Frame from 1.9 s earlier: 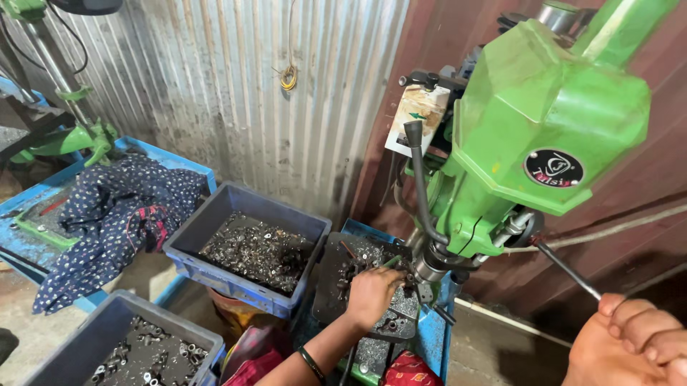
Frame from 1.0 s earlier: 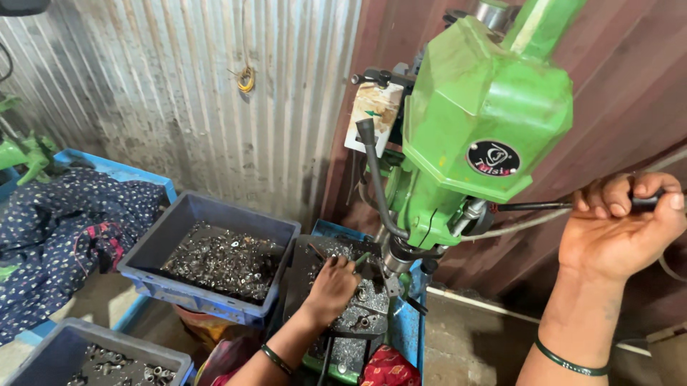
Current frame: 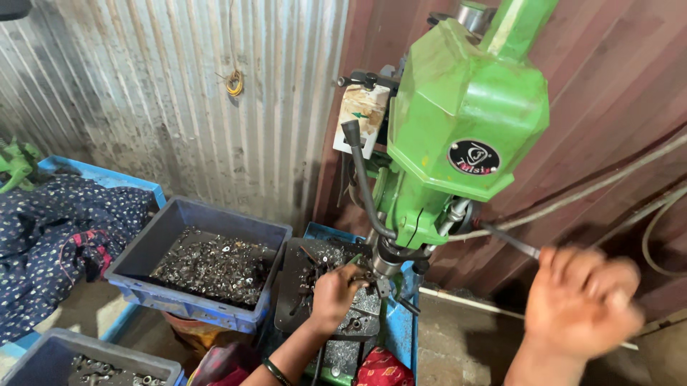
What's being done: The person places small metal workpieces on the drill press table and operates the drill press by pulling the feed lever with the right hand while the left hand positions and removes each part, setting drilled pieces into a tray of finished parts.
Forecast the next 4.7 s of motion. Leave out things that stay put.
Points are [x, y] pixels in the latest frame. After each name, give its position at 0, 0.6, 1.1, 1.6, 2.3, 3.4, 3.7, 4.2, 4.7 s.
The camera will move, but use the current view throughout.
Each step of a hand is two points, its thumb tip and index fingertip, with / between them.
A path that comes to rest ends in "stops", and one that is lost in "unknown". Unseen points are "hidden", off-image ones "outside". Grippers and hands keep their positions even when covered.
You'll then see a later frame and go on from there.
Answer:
black drill press feed lever: [534, 252] [520, 264] [550, 208] [550, 210] [518, 266] [547, 219] stops
left hand: [364, 283]/[362, 274] [363, 280]/[361, 273] [356, 278]/[353, 272] [362, 296]/[363, 277] [358, 296]/[361, 271] [331, 284]/[332, 271] [340, 263]/[335, 259] [368, 287]/[363, 272] [365, 285]/[360, 270]
right hand: [616, 299]/[586, 302] [595, 322]/[565, 318] [651, 211]/[608, 218] [648, 218]/[607, 226] [588, 320]/[560, 320] [644, 238]/[605, 241] stops

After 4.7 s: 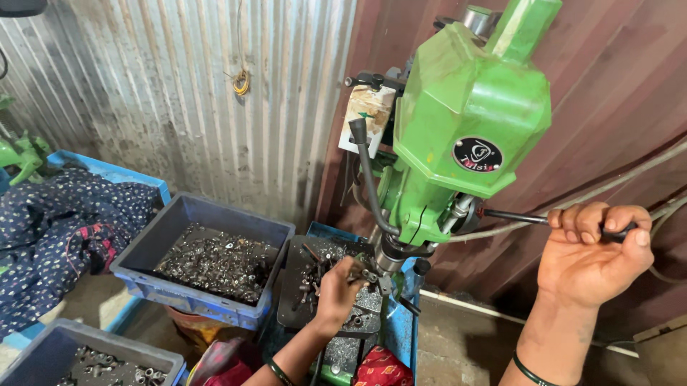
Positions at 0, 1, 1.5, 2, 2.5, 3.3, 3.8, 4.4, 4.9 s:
black drill press feed lever: [549, 221] [554, 198] [523, 268] [523, 264] [552, 200] [547, 212] [518, 269] [551, 206] [550, 208]
left hand: [365, 283]/[361, 268] [369, 283]/[361, 274] [371, 278]/[361, 268] [369, 281]/[360, 267] [356, 273]/[349, 274] [364, 281]/[363, 273] [364, 274]/[363, 263] [311, 255]/[306, 238] [360, 305]/[354, 295]
right hand: [639, 236]/[603, 243] [645, 190]/[609, 200] [583, 317]/[559, 321] [599, 316]/[568, 314] [650, 195]/[607, 204] [646, 223]/[605, 228] [584, 328]/[555, 326] [644, 204]/[604, 216] [645, 209]/[606, 221]

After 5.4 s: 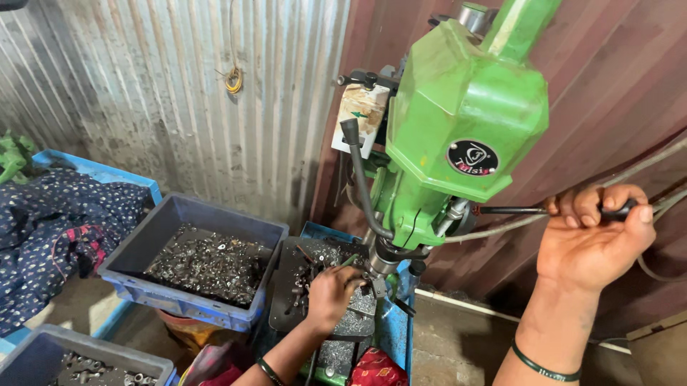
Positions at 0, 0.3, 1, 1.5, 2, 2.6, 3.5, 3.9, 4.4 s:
black drill press feed lever: [545, 210] [516, 269] [535, 237] [545, 216] [515, 265] [536, 236] [541, 219] [541, 219] [539, 225]
left hand: [362, 283]/[359, 276] [360, 278]/[358, 271] [360, 269]/[357, 269] [357, 286]/[353, 277] [360, 276]/[355, 258] [352, 275]/[350, 266] [340, 271]/[341, 266] [347, 282]/[344, 275] [351, 286]/[348, 279]
right hand: [644, 218]/[602, 227] [588, 325]/[559, 327] [626, 270]/[590, 267] [639, 229]/[600, 234] [581, 324]/[553, 322] [622, 270]/[589, 273] [633, 233]/[594, 241] [629, 233]/[591, 241] [624, 250]/[588, 255]

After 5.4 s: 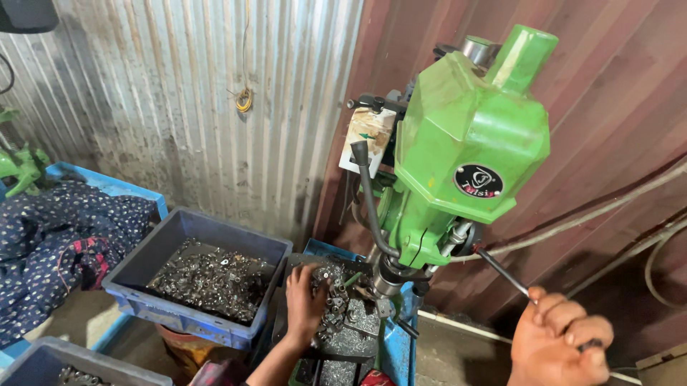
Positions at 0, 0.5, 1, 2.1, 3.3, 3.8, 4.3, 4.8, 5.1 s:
black drill press feed lever: [522, 288] [545, 245] [518, 286] [540, 210] [524, 287] [548, 228] stops
left hand: [330, 281]/[320, 265] [343, 278]/[333, 275] [318, 273]/[310, 271] [363, 303]/[362, 296] [358, 299]/[361, 291] [305, 275]/[304, 261] [329, 313]/[336, 303] [343, 292]/[341, 285] [358, 305]/[351, 297]
right hand: [603, 350]/[566, 341] [633, 266]/[599, 275] [591, 343]/[560, 340] [631, 181]/[593, 196] [604, 340]/[571, 343] [644, 220]/[603, 242] stops

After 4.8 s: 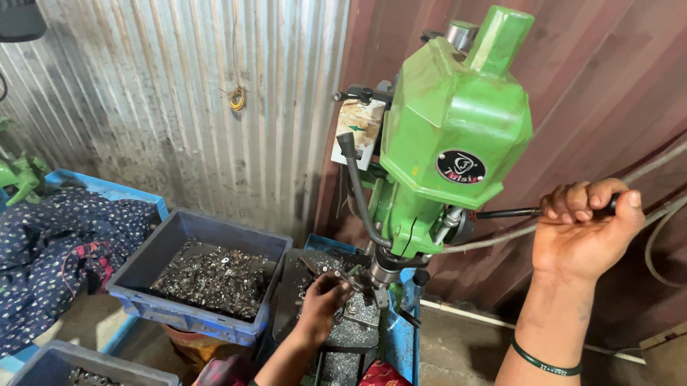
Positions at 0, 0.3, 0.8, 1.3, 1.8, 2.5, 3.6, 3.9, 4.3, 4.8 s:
black drill press feed lever: [540, 211] [540, 212] [539, 218] [520, 260] [513, 275] [533, 250] [538, 208] [538, 210] [536, 210] [527, 251]
small metal workpiece: [351, 282] [360, 289] [363, 291] [365, 285] [366, 285] [366, 286] hidden hidden hidden hidden
left hand: [345, 284]/[342, 277] [360, 296]/[353, 288] [357, 301]/[353, 293] [358, 303]/[359, 283] [351, 303]/[358, 281] [361, 310]/[359, 281] [350, 295]/[347, 290] [361, 301]/[358, 287] [357, 296]/[355, 289] [357, 289]/[361, 281]
right hand: [635, 200]/[592, 220] [635, 201]/[593, 222] [634, 218]/[591, 236] [600, 307]/[564, 311] [585, 332]/[553, 334] [613, 281]/[577, 288] [628, 197]/[588, 213] [627, 198]/[589, 215] [626, 198]/[589, 214] [612, 291]/[576, 294]

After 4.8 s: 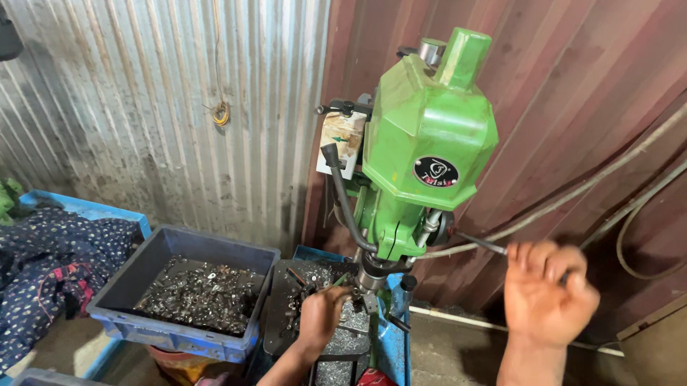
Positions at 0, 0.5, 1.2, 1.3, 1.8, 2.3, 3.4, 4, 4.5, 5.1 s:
black drill press feed lever: [503, 251] [491, 273] [510, 212] [508, 212] [508, 215] [508, 215] [491, 274] [510, 212] [509, 212] [509, 251]
small metal workpiece: hidden hidden hidden hidden [328, 278] [351, 297] [351, 291] [348, 290] [354, 296] [356, 293]
left hand: [346, 298]/[349, 289] [347, 298]/[349, 288] [290, 264]/[288, 244] [308, 278]/[310, 266] [326, 280]/[328, 273] [346, 302]/[344, 295] [313, 286]/[304, 271] [336, 292]/[332, 293] [345, 304]/[345, 294] [344, 294]/[349, 288]
right hand: [581, 284]/[550, 289] [556, 322]/[527, 326] [595, 200]/[553, 216] [595, 203]/[553, 218] [594, 208]/[553, 221] [593, 208]/[552, 221] [557, 325]/[525, 325] [603, 205]/[556, 219] [595, 203]/[553, 218] [582, 283]/[554, 288]

